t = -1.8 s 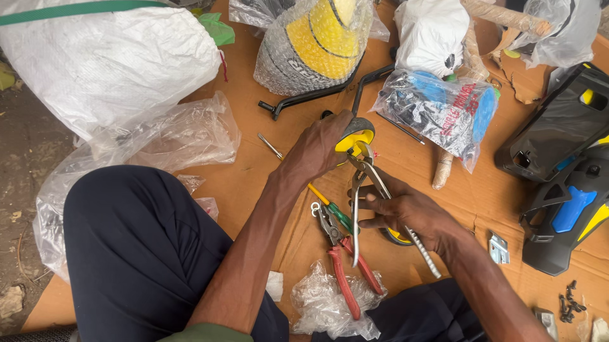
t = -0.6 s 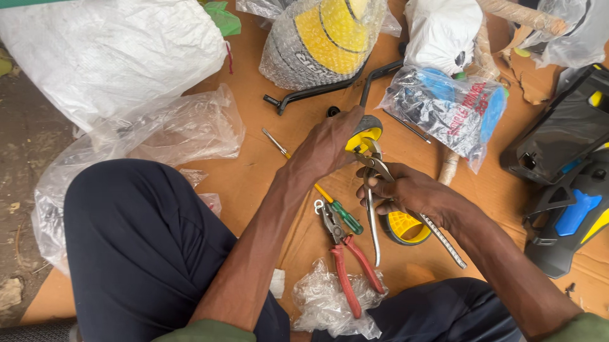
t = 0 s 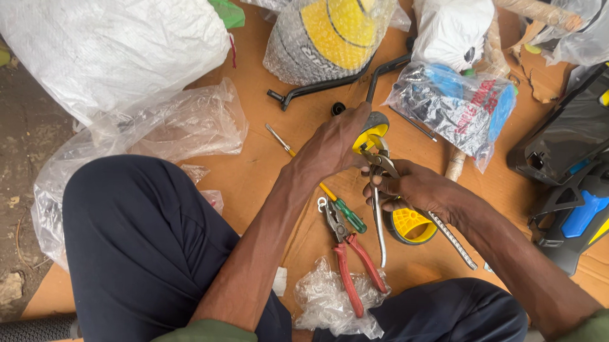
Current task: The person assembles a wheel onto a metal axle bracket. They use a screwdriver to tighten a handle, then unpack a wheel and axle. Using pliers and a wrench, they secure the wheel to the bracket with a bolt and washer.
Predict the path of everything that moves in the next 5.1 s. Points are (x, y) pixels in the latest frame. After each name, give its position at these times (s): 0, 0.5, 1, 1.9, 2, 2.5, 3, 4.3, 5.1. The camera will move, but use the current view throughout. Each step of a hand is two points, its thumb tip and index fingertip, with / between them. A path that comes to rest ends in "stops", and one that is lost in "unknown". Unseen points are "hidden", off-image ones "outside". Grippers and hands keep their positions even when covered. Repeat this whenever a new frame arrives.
yellow wheel with black tire: (369, 133) (371, 132) (374, 131) (368, 133) (372, 125) (373, 114) (363, 110) (353, 105) (366, 138)
bent black axle bracket: (376, 74) (381, 73) (379, 74) (391, 71) (401, 74) (428, 72) (479, 69) (517, 22) (428, 64)
silver groove-joint pliers: (394, 192) (397, 190) (399, 187) (422, 227) stops
left hand: (364, 158)/(366, 113) (371, 160)/(367, 116) (373, 159)/(369, 118) (363, 139)/(363, 114) (369, 130)/(373, 105) (363, 104)/(382, 94) (343, 97)/(378, 86) (333, 94)/(380, 78) (373, 106)/(369, 126)
right hand: (372, 178)/(365, 179) (370, 176)/(364, 180) (369, 179)/(366, 183) (376, 192)/(384, 180) (394, 168)/(395, 158) (415, 92)/(407, 81) (416, 97)/(415, 81) (399, 112)/(400, 100) (366, 149)/(373, 139)

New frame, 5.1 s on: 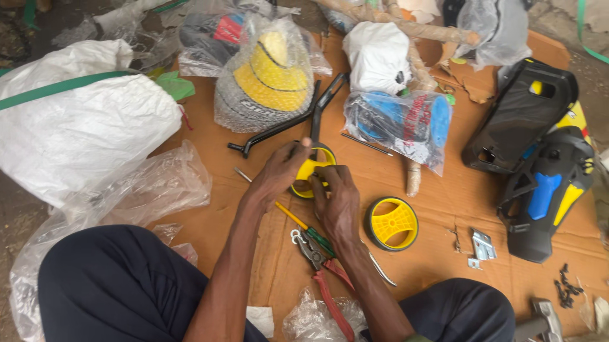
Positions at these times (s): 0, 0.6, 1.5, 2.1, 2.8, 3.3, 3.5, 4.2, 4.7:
yellow wheel with black tire: (311, 170) (311, 173) (390, 212) (361, 232) (371, 210) (364, 205) (363, 199) (337, 177) (326, 175)
bent black axle bracket: (318, 109) (322, 113) (357, 143) stops
bent black axle bracket: (284, 125) (284, 125) (284, 125) (300, 137) (323, 108) (348, 115) (338, 106) (262, 137) (254, 129)
left hand: (308, 141)/(314, 157) (297, 136)/(311, 154) (334, 169)/(325, 138) (288, 155)/(292, 164) (340, 178)/(342, 169) (348, 177)/(353, 166) (356, 177)/(359, 167) (314, 165)/(325, 160) (317, 161)/(321, 163)
right hand: (313, 180)/(317, 169) (329, 183)/(332, 178) (357, 222)/(419, 188) (366, 248)/(374, 202) (415, 211)/(378, 185) (384, 214)/(379, 182) (349, 218)/(382, 171) (329, 174)/(357, 154) (344, 180)/(350, 170)

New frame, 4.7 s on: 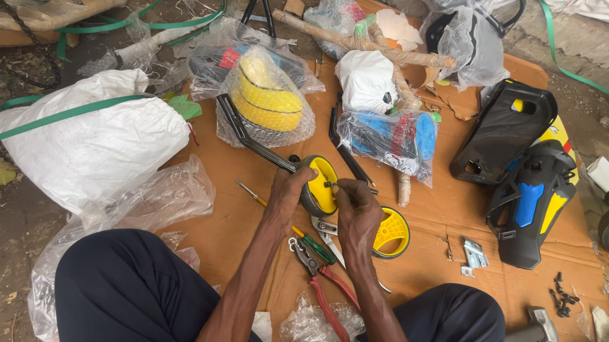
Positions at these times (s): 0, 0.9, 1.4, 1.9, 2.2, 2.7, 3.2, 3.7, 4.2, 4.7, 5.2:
yellow wheel with black tire: (320, 185) (315, 186) (250, 153) (316, 179) (411, 251) (293, 223) (300, 209) (299, 209) (301, 206) (303, 210) (301, 200)
bent black axle bracket: (253, 144) (250, 147) (148, 140) (220, 151) (339, 189) (288, 162) (290, 152) (290, 152) (290, 148) (292, 149) (289, 144)
left hand: (311, 172)/(315, 175) (307, 170)/(309, 178) (234, 142)/(231, 138) (308, 160)/(294, 158) (406, 221)/(389, 209) (314, 184)/(309, 209) (313, 173)/(303, 201) (313, 169)/(302, 199) (313, 169)/(304, 193) (313, 177)/(310, 188) (307, 193)/(300, 186)
right hand: (336, 190)/(342, 181) (324, 196)/(325, 191) (327, 183)/(328, 177) (307, 189)/(307, 167) (355, 218)/(357, 204) (364, 208)/(365, 201) (313, 208)/(315, 205) (316, 213)/(313, 206) (309, 211)/(310, 204) (312, 209)/(310, 204) (312, 204)/(310, 199)

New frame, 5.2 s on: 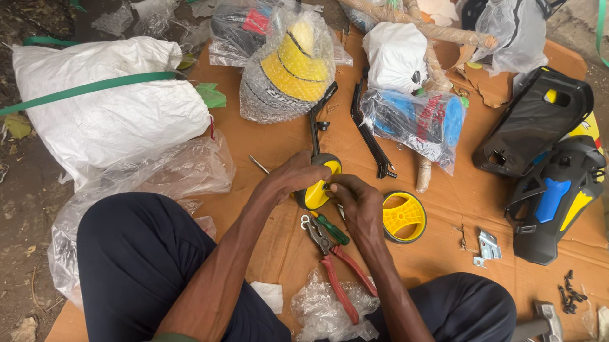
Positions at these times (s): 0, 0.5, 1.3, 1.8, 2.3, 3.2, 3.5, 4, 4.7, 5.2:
yellow wheel with black tire: (320, 181) (320, 184) (318, 150) (305, 130) (299, 136) (332, 176) stops
bent black axle bracket: (313, 122) (311, 124) (341, 108) (380, 90) (395, 86) (331, 120) stops
left hand: (328, 174)/(320, 166) (324, 193)/(318, 170) (310, 146)/(326, 138) (280, 121)/(312, 107) (273, 125)/(301, 112) (333, 183)/(333, 165) (333, 181)/(333, 165) (334, 183)/(331, 161) (333, 183)/(333, 159) (329, 182)/(327, 159)
right hand: (332, 186)/(330, 181) (329, 185)/(331, 179) (377, 197)/(375, 190) (358, 199)/(354, 195) (355, 197)/(350, 194) (348, 178)/(348, 171) (342, 175)/(342, 176) (341, 178)/(341, 178) stops

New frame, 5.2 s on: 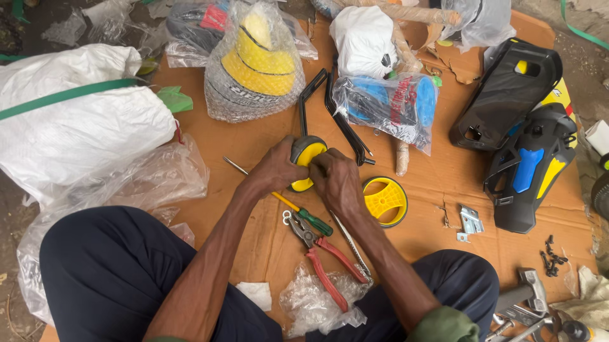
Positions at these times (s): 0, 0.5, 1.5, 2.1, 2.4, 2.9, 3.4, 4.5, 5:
yellow wheel with black tire: (306, 162) (305, 160) (299, 149) (309, 147) (312, 147) (313, 147) (305, 146) (307, 141) (309, 144)
bent black axle bracket: (302, 105) (301, 103) (298, 95) (299, 93) stops
silver groove-joint pliers: (347, 237) (347, 237) (332, 209) (346, 211) (325, 196) (332, 194) (337, 200) (326, 193) (324, 197)
left hand: (306, 172)/(302, 148) (306, 171)/(303, 145) (297, 158)/(296, 138) (307, 158)/(300, 150) (310, 156)/(305, 147) (311, 158)/(305, 148) (305, 160)/(302, 145) (311, 153)/(304, 137) (307, 157)/(303, 144)
right hand: (314, 167)/(315, 165) (315, 160)/(312, 151) (334, 217)/(348, 198) (354, 202)/(346, 195) (334, 185)/(330, 176) (333, 186)/(332, 170) (344, 196)/(329, 190) (328, 192)/(324, 196) (330, 193)/(318, 209)

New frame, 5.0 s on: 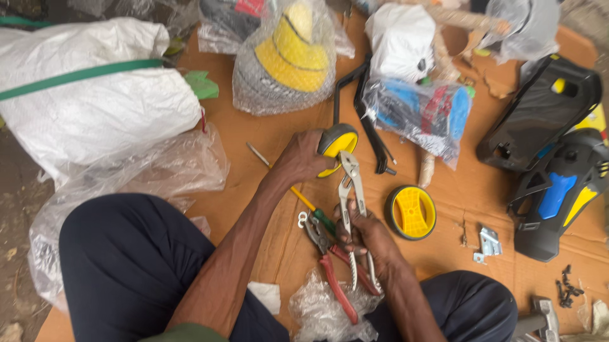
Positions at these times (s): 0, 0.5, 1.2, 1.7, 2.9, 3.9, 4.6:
yellow wheel with black tire: (337, 148) (338, 141) (340, 139) (330, 137) (327, 135) (324, 142) (328, 142)
silver groove-joint pliers: (354, 209) (366, 210) (374, 195) (367, 206) (366, 218) stops
red-handled pliers: (329, 255) (329, 255) (329, 255) (329, 255) (353, 183) (380, 196) (341, 213)
left hand: (334, 162)/(330, 148) (331, 157)/(330, 148) (331, 158)/(327, 146) (320, 155)/(320, 138) (319, 149)/(317, 143) (335, 149)/(321, 135) (329, 146)/(326, 137)
right hand: (354, 202)/(339, 217) (365, 211)/(354, 202) (367, 198)/(368, 190) (346, 240)/(365, 212) (361, 205)/(371, 168) (362, 219)/(361, 211) (334, 228)/(332, 218)

